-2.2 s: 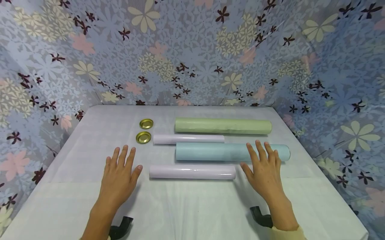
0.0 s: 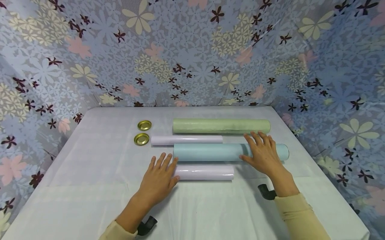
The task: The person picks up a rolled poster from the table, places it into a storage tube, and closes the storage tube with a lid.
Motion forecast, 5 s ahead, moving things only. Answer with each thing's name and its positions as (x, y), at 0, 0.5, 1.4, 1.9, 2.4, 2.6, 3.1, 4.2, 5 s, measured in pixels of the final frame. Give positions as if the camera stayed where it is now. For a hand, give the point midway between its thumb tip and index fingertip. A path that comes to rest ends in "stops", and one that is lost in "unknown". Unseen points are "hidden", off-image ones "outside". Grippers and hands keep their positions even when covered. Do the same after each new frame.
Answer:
left hand: (183, 167) (186, 169) (187, 171) (187, 172) (187, 173) (186, 174) (186, 174) (185, 175) (181, 173)

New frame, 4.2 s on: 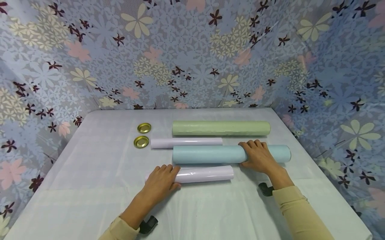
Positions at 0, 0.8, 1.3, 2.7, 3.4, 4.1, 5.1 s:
white rolled poster: (190, 175) (187, 173) (183, 171) (161, 159) (148, 153) (136, 150) (131, 145)
light blue storage tube: (231, 155) (234, 149) (235, 147) (242, 143) (248, 138) (254, 137) (257, 138)
left hand: (184, 177) (180, 175) (176, 173) (155, 162) (143, 156) (131, 152) (127, 146)
right hand: (244, 153) (246, 149) (248, 147) (255, 143) (259, 139) (265, 137) (270, 138)

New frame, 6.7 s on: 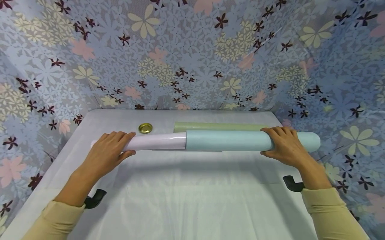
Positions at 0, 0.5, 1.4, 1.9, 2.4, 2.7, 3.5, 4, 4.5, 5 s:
white rolled poster: (145, 142) (152, 142) (164, 141) (168, 142) (169, 142) (169, 142) (167, 142) (165, 142) (159, 141) (159, 142)
light blue storage tube: (253, 141) (250, 141) (245, 140) (243, 141) (241, 140) (239, 141) (237, 140) (240, 140) stops
left hand: (142, 144) (147, 144) (159, 142) (164, 143) (169, 142) (171, 142) (174, 141) (167, 141) (152, 141) (145, 142)
right hand: (266, 141) (262, 141) (258, 141) (257, 141) (254, 141) (253, 141) (251, 140) (253, 140) stops

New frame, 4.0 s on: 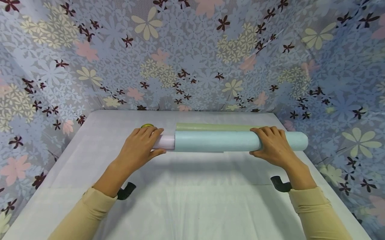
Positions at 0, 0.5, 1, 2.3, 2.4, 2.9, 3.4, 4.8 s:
left hand: (169, 141) (154, 141) (147, 142) (149, 142) (150, 142) (161, 142) (165, 141) (180, 142)

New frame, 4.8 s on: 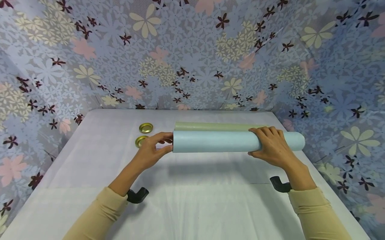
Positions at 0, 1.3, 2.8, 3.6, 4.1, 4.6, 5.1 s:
left hand: (179, 141) (154, 139) (151, 138) stops

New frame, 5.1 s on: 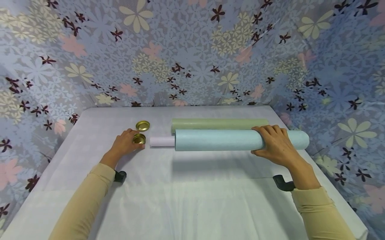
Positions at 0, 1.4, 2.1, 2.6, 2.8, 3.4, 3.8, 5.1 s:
round gold lid: (139, 139) (136, 134) (142, 136) (150, 137) (154, 137) (162, 138) (167, 137) (171, 140)
left hand: (147, 138) (147, 132) (152, 134) (158, 135) (161, 136) (169, 136) (174, 136) (180, 141)

